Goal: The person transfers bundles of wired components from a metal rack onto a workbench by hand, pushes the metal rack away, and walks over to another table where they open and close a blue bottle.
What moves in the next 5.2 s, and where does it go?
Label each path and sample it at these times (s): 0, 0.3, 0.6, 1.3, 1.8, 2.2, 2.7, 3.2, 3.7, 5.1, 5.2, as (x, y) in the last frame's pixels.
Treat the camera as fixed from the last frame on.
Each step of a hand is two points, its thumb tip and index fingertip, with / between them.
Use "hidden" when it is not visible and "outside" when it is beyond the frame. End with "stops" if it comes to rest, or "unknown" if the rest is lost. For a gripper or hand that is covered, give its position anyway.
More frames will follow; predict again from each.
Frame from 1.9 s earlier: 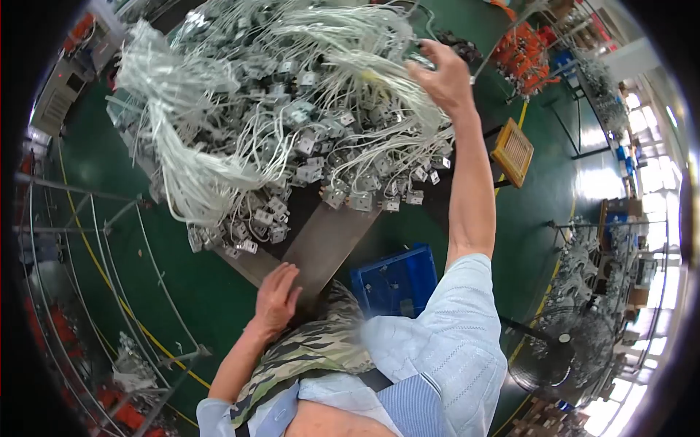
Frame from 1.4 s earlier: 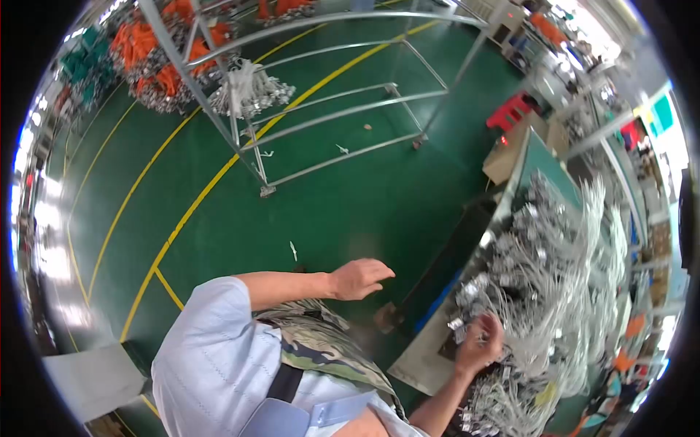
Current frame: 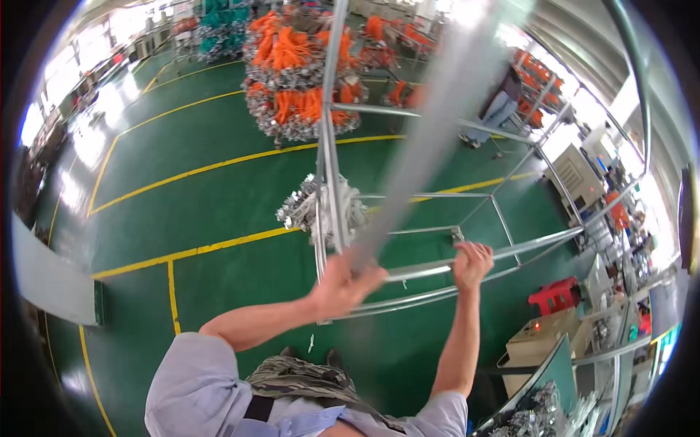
wheeled metal tube rack: (448, 186) (424, 198) (427, 216) (423, 255) (440, 206) (432, 265) (422, 265) (448, 269) (461, 272) (494, 257) (496, 257)
bundle of white wired components: (317, 210) (317, 210) (317, 210) (317, 210) (317, 210) (317, 210) (317, 210) (317, 210) (317, 210) (459, 323) (459, 323)
left hand: (381, 274)/(373, 274) (417, 380)/(428, 337) (283, 204)/(217, 166) (287, 287)/(285, 283) (192, 345)/(207, 218) (76, 241)/(102, 109) (253, 237)/(248, 123) (450, 243)/(470, 138) (434, 223)/(448, 198) (472, 265)/(477, 260) (480, 262)/(483, 263)
right hand: (463, 252)/(460, 247) (488, 281)/(484, 273) (509, 303)/(519, 286) (540, 400)/(529, 380) (567, 334)/(558, 324) (397, 370)/(431, 335) (435, 340)/(432, 334) (476, 343)/(482, 339) (520, 350)/(525, 342) (464, 325)/(481, 327) (465, 324)/(481, 326)

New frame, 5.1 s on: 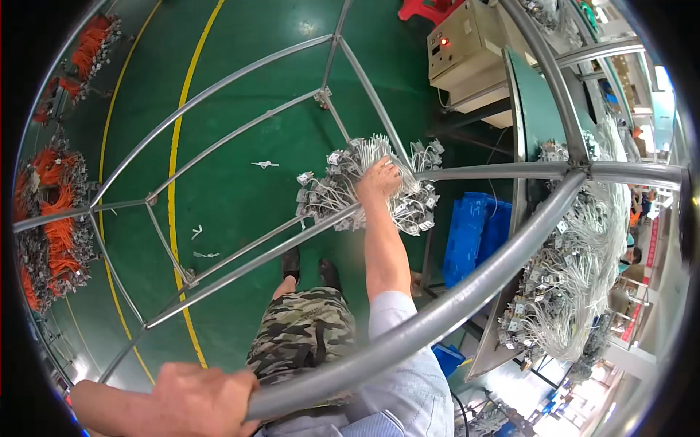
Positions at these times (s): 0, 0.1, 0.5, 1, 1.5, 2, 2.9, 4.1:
wheeled metal tube rack: (262, 186) (267, 173) (298, 155) (317, 168) (370, 192) (189, 371) (300, 371) (337, 300)
bundle of white wired components: (361, 188) (361, 186) (366, 188) (367, 203) (359, 268) (371, 310) (379, 326) (435, 382)
left hand: (255, 414)/(243, 391) (255, 421)/(253, 379) (267, 424)/(271, 374) (250, 418)/(250, 393) (273, 406)/(264, 371) (278, 407)/(242, 394) (268, 383)/(254, 360) (228, 328)/(234, 290)
right hand: (369, 179)/(390, 158) (369, 176)/(390, 154) (374, 179)/(383, 168) (374, 214)/(382, 202) (368, 282)/(372, 273) (377, 335)/(387, 326) (390, 356)/(400, 348) (459, 432)/(473, 427)

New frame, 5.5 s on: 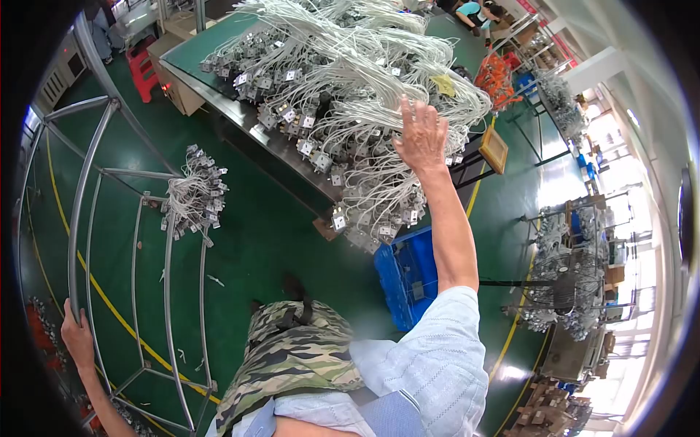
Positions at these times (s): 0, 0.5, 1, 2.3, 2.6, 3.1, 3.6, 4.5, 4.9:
wheeled metal tube rack: (115, 251) (109, 307) (93, 278) (81, 238) (88, 236) (88, 247) (91, 284) (111, 261) (128, 263)
bundle of white wired components: (194, 194) (194, 194) (195, 200) (199, 203) (196, 197) (225, 231) (222, 225) (322, 326) (358, 348)
left hand: (77, 311)/(68, 297) (81, 313)/(69, 300) (87, 321)/(72, 300) (88, 323)/(81, 312) (86, 325)/(79, 309) (82, 329)/(73, 303) (86, 344)/(76, 322) (83, 338)/(75, 322) (98, 335)/(83, 324)
right hand: (400, 136)/(407, 98) (223, 264)/(224, 246) (164, 219)/(161, 207) (172, 196)/(170, 190) (173, 193)/(167, 189) (210, 224)/(202, 215) (210, 222)/(207, 217) (323, 341)/(328, 337) (368, 364)/(372, 364)

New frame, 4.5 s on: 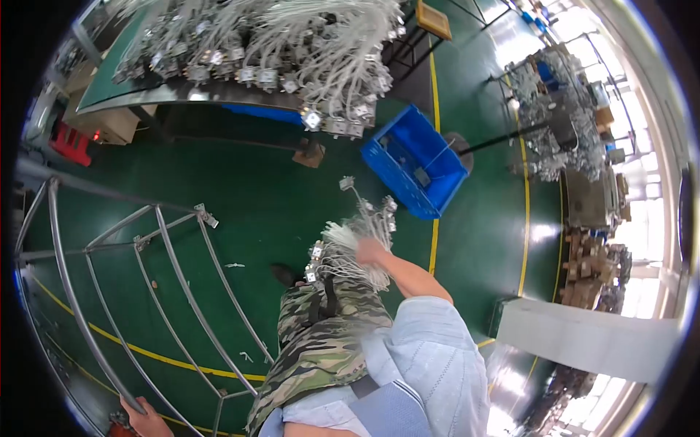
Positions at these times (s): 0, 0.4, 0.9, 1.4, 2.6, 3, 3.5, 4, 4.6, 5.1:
wheeled metal tube rack: (126, 306) (140, 294) (135, 270) (135, 270) (135, 270) (135, 270) (135, 270) (135, 270) (135, 270) (160, 409)
bundle of white wired components: (350, 246) (403, 249) (434, 246) (450, 228) outside outside outside outside hidden hidden
left hand: (138, 399)/(124, 389) (145, 383)/(123, 381) (312, 188)/(299, 156) (363, 67)/(334, 45) (345, 83)/(329, 71) (361, 61)/(329, 52) (353, 80)/(321, 82) (355, 77)/(328, 63) (380, 222)/(367, 236) (336, 333)/(326, 357)
right hand: (358, 257)/(361, 250) (413, 259)/(416, 258) (445, 252)/(447, 252) (460, 228)/(460, 232) outside outside outside outside (235, 195)/(201, 198) (45, 180)/(46, 147)

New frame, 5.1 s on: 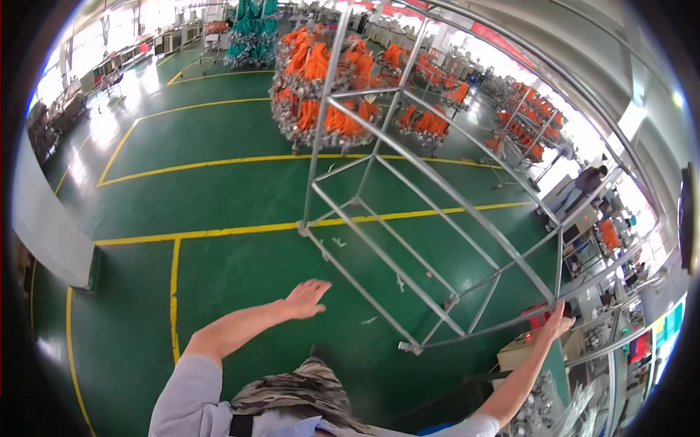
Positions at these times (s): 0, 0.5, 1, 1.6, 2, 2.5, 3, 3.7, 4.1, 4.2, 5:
wheeled metal tube rack: (437, 197) (456, 198) (412, 200) (328, 193) (281, 157) (213, 135) (198, 116) (191, 90) (194, 74) (196, 72) (216, 49)
left hand: (324, 309)/(328, 285) (432, 187)/(431, 181) (395, 193)/(395, 190) (279, 167)/(275, 165) (249, 204)/(244, 159) (175, 204)/(172, 199) (137, 163)/(132, 146) (141, 109)/(140, 109) (156, 85)/(156, 84) (158, 81)/(158, 81) (188, 53)/(188, 54)
right hand: (559, 301)/(568, 310) (558, 295)/(559, 297) (545, 317)/(549, 314) (477, 313)/(484, 303) (311, 271)/(315, 258) (220, 198)/(221, 173) (288, 112)/(293, 109) (244, 89)/(245, 90) (238, 72)/(238, 72) (238, 70)/(238, 70) (245, 47)/(246, 48)

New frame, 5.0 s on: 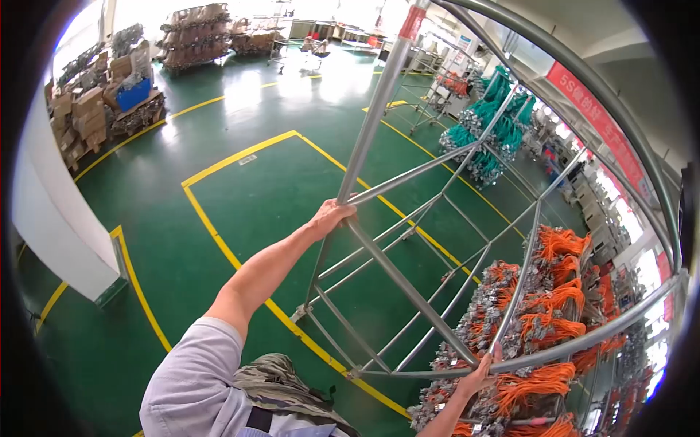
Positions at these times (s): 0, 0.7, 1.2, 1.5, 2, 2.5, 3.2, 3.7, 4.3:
wheeled metal tube rack: (437, 229) (494, 175) (522, 171) (529, 169) (536, 162) (543, 166) (556, 173) (560, 169) (564, 175)
left hand: (353, 208)/(358, 196) (442, 153)/(440, 150) (478, 145)/(475, 144) (492, 147)/(489, 146) (511, 152)/(508, 151) (524, 158)/(522, 156) (541, 166)/(539, 165) (550, 173)/(549, 171) (547, 192)/(547, 188)
right hand: (489, 356)/(492, 349) (524, 242)/(526, 239) (537, 212)/(537, 214) (543, 207)/(546, 207) (554, 202)/(555, 204) (561, 206)/(562, 206) (571, 208)/(571, 212) (555, 204)/(559, 207) (537, 219)/(536, 224)

